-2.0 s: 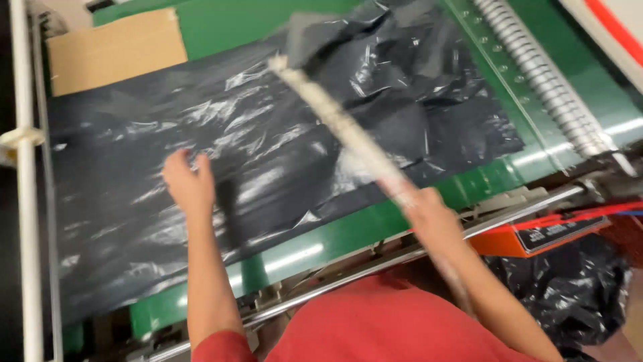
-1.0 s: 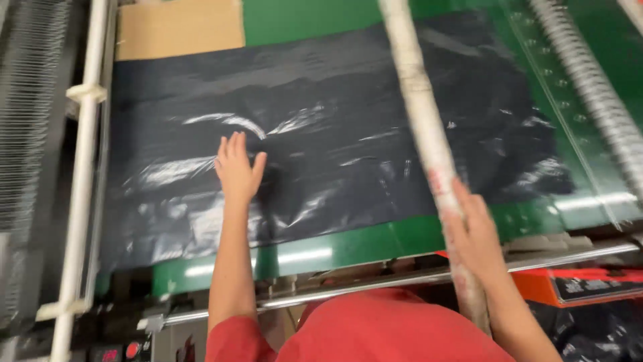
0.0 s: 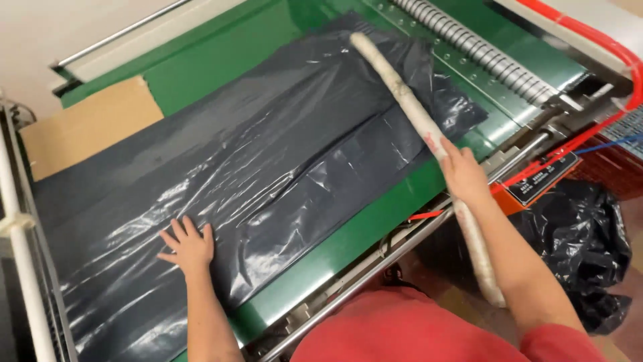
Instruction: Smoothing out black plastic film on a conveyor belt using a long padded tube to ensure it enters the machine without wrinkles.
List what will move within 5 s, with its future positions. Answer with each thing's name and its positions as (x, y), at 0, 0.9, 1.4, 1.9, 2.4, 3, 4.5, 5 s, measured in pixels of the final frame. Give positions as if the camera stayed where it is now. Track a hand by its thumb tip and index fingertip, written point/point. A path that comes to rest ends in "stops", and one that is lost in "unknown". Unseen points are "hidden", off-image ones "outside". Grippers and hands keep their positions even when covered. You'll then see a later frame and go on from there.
long white padded tube: (437, 146) (181, 299) (360, 173) (426, 140) (303, 193) (312, 221) (202, 271) (421, 152)
black plastic film: (256, 181) (262, 184) (247, 197) (245, 190) (256, 200) (233, 204) (252, 185) (232, 208)
left hand: (206, 225)/(186, 217) (119, 286)/(95, 284) (196, 247)/(175, 237) (225, 238)/(205, 227) (184, 247)/(165, 234) (182, 254)/(155, 247) unknown
right hand: (445, 159)/(443, 141) (296, 308)/(269, 301) (375, 193)/(367, 178) (423, 141)/(423, 124) (350, 233)/(339, 201) (347, 243)/(331, 222) (308, 288)/(285, 273) (422, 152)/(420, 137)

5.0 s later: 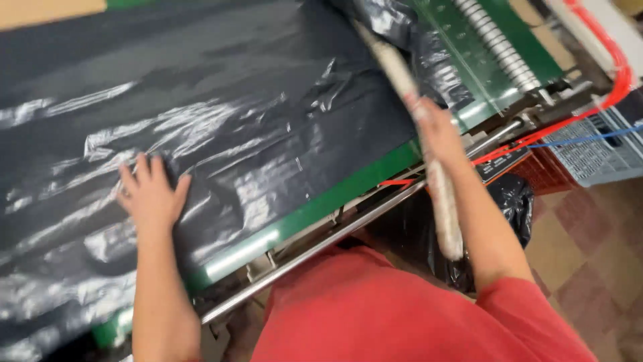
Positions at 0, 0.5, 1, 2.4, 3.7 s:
long white padded tube: (417, 116) (429, 92) (365, 80) (278, 153) (427, 128)
black plastic film: (211, 136) (216, 138) (194, 149) (234, 127) (224, 136)
left hand: (185, 177)/(154, 159) (190, 175)/(160, 157) (131, 169)/(93, 153) (108, 171)/(72, 155) (172, 183)/(148, 168)
right hand: (420, 115)/(418, 100) (434, 89)/(435, 71) (383, 128)/(385, 95) (356, 191)/(344, 162) (437, 139)/(436, 118)

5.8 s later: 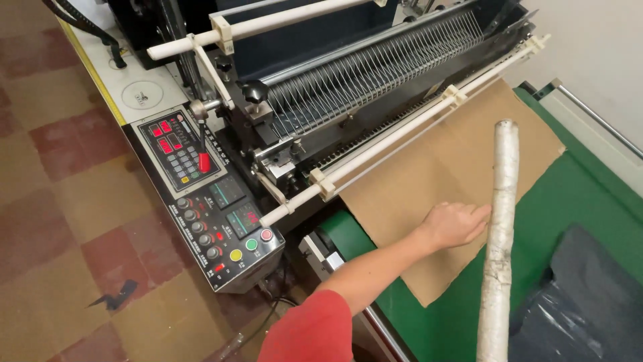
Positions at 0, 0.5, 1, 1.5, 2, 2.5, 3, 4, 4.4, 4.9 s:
long white padded tube: hidden hidden (485, 284) outside outside outside (437, 268) outside outside (448, 285)
black plastic film: (588, 307) (516, 251) (454, 202) (523, 302) (542, 309) (599, 340) (599, 340) (516, 314) (541, 315) (571, 339)
left hand: (483, 223)/(489, 210) (479, 193)/(484, 178) (475, 217)/(486, 206) (444, 276)/(452, 252) (440, 286)/(447, 262) (458, 229)/(458, 211) (440, 177)/(435, 156) (442, 249)/(442, 231) (448, 253)/(451, 232) (441, 180)/(448, 165)

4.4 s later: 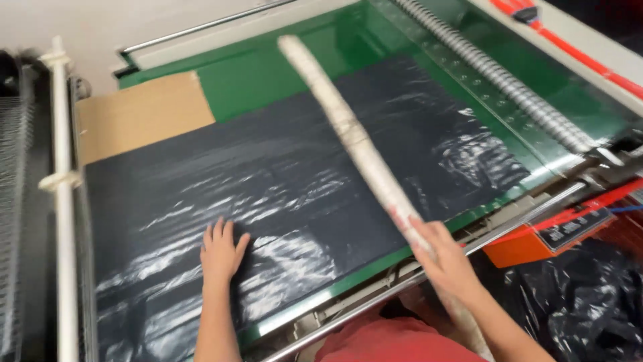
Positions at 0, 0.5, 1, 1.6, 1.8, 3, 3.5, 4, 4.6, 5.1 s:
long white padded tube: (387, 191) (249, 280) (359, 230) (472, 194) (408, 193) (464, 186) hidden hidden (491, 210) (395, 204)
black plastic film: (296, 196) (312, 189) (279, 209) (304, 192) (299, 202) (302, 196) (261, 214) (285, 206) (311, 193) (320, 202)
left hand: (246, 235)/(231, 222) (137, 257)/(120, 246) (191, 237)/(172, 227) (244, 243)/(224, 229) (231, 238)/(210, 222) (244, 237)/(221, 224) (232, 222)/(206, 209) (168, 241)/(135, 239) (261, 242)/(244, 224) (243, 240)/(229, 224)
right hand: (419, 245)/(413, 218) (356, 321)/(331, 305) (397, 273)/(385, 248) (475, 209)/(477, 187) (436, 237)/(430, 209) (487, 234)/(486, 212) unknown

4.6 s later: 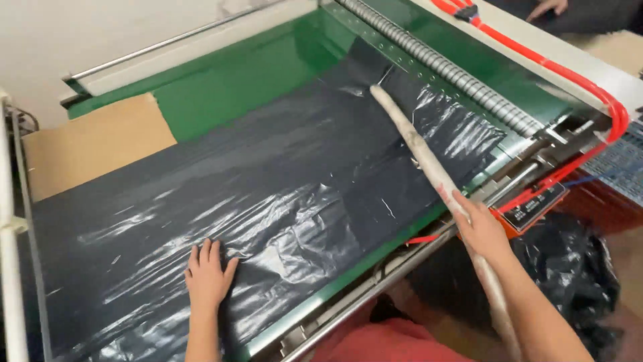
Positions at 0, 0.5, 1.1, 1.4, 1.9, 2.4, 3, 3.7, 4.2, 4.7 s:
long white padded tube: (452, 196) (359, 201) (214, 312) (313, 247) (449, 205) (267, 263) (276, 274) (415, 204) (240, 320) (243, 256)
black plastic film: (276, 201) (285, 210) (284, 208) (272, 217) (272, 212) (275, 213) (275, 213) (268, 215) (278, 198) (278, 198)
left hand: (233, 257)/(214, 242) (213, 258)/(196, 244) (121, 285)/(113, 280) (161, 268)/(147, 261) (215, 261)/(199, 251) (157, 269)/(135, 259) (152, 275)/(130, 266) (220, 266)/(204, 254) unknown
right hand: (453, 214)/(451, 193) (397, 246)/(388, 219) (337, 329)/(310, 316) (369, 279)/(351, 259) (447, 209)/(447, 189) (358, 300)/(337, 278) (354, 307)/(331, 289) (415, 218)/(415, 193) (328, 335)/(306, 320) (350, 305)/(328, 286)

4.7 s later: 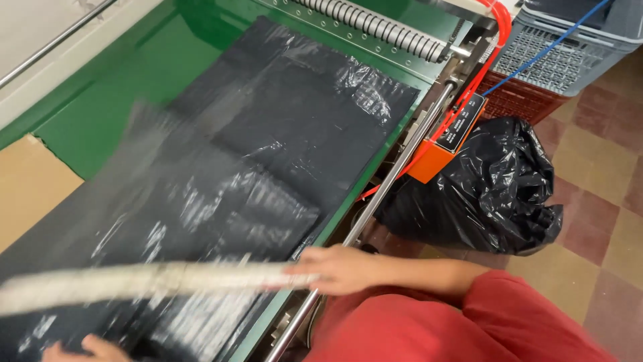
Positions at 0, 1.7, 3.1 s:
long white padded tube: (181, 279) (198, 266) hidden
right hand: (311, 281)/(282, 273) (310, 273)/(282, 261) (482, 126)/(479, 121)

